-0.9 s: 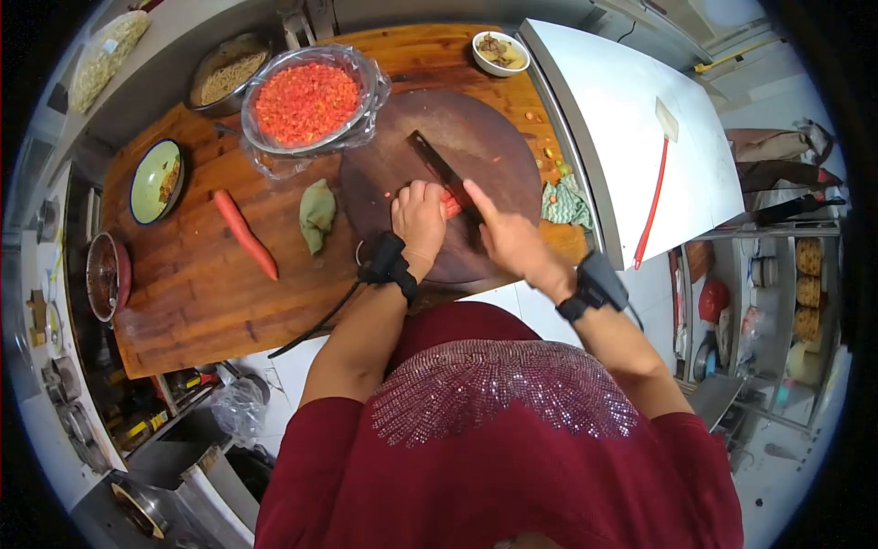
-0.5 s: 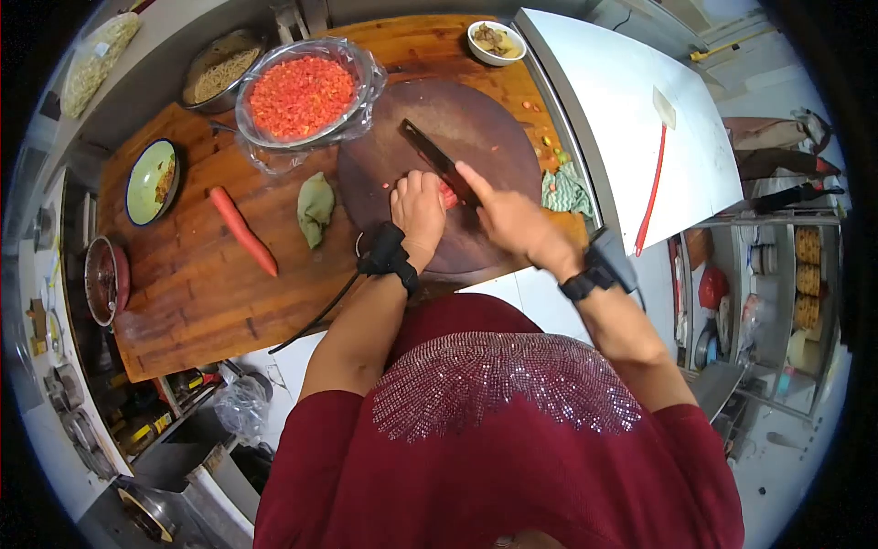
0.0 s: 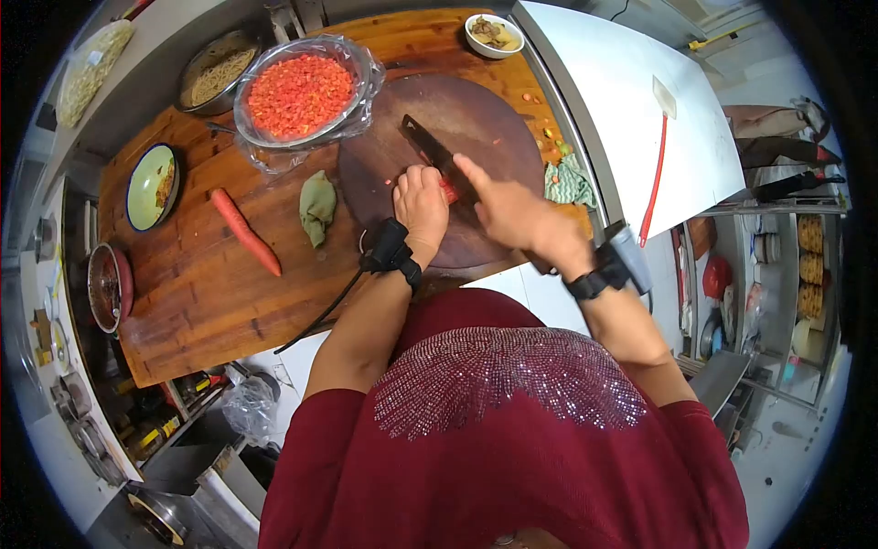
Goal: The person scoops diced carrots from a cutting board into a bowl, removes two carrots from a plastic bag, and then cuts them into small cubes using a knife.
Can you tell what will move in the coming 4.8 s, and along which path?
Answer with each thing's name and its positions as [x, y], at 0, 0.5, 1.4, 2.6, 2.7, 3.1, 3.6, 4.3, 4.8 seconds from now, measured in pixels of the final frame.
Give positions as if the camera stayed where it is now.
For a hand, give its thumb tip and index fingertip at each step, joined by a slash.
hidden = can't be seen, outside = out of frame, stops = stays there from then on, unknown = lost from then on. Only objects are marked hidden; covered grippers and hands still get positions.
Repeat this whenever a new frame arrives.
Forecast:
steel cleaver with wooden handle: [443, 161] [438, 163] [432, 175] [422, 172] [425, 175] [419, 179] [414, 179] [415, 184] [434, 168]
bunch of cut carrot pieces: [446, 189] [445, 196] [436, 195] [429, 200] [426, 202] [446, 195] [444, 195] [440, 197] [409, 165]
left hand: [439, 185]/[436, 179] [437, 189]/[433, 180] [425, 193]/[422, 184] [417, 189]/[415, 179] [409, 189]/[407, 177] [414, 198]/[410, 187] [412, 199]/[410, 189] [394, 199]/[391, 188] [442, 207]/[433, 172]
right hand: [483, 209]/[461, 155] [479, 211]/[458, 162] [470, 233]/[454, 184] [463, 222]/[441, 173] [458, 218]/[441, 163] [456, 231]/[442, 180] [451, 237]/[438, 184] [448, 233]/[433, 174] [457, 230]/[463, 177]

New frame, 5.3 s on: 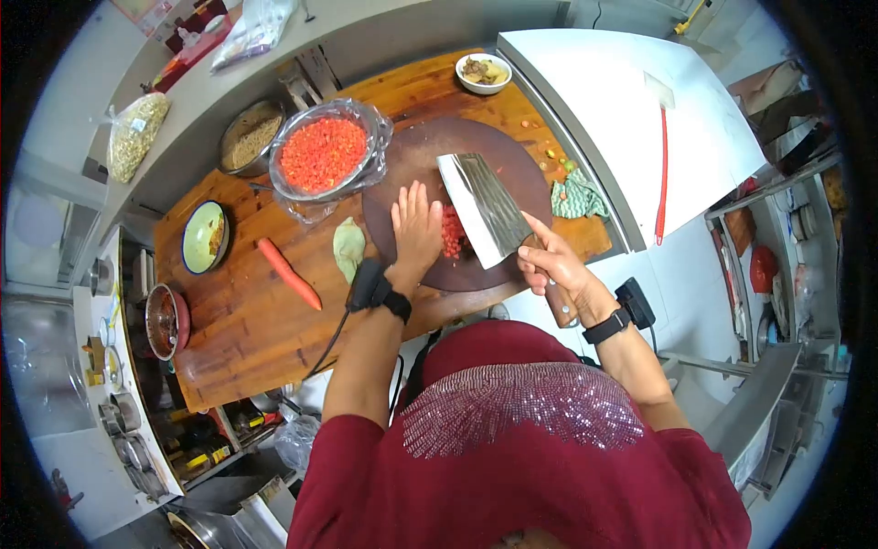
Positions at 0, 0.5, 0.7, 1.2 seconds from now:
steel cleaver with wooden handle: [487, 210] [486, 226] [537, 203] [521, 194]
bunch of cut carrot pieces: [451, 232] [436, 218] [458, 225] [458, 225]
left hand: [438, 209]/[420, 186] [392, 206]/[427, 180] [405, 188]/[408, 181] [429, 228]/[404, 217]
right hand: [517, 252]/[512, 213] [533, 250]/[516, 227] [569, 238]/[565, 209] [550, 222]/[545, 193]

